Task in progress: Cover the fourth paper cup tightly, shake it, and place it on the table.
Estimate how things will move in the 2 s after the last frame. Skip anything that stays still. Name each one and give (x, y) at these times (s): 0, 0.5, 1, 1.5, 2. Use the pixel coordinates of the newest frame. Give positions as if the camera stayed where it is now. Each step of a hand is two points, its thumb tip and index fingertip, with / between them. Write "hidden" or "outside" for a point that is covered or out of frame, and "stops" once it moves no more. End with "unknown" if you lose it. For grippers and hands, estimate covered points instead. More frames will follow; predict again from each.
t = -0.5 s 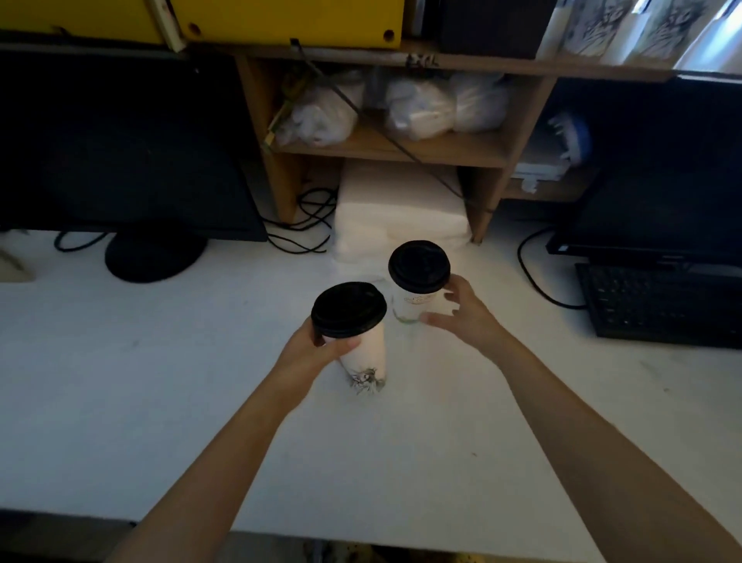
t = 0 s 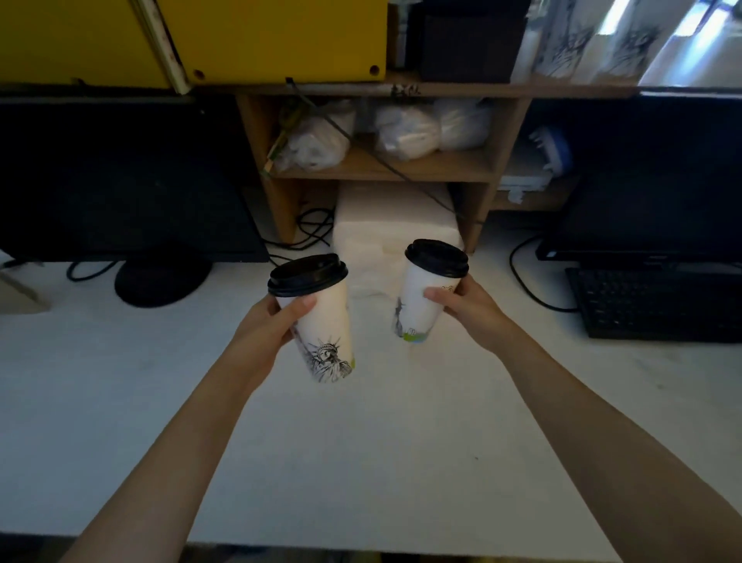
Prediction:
white paper cup with black lid: (318, 319) (525, 214) outside outside outside
white paper cup with black lid: (425, 291) (655, 200) outside outside outside
left hand: (310, 300)/(313, 280) (535, 168)/(528, 164) outside outside outside
right hand: (423, 291)/(430, 264) (702, 175)/(626, 173) outside outside outside

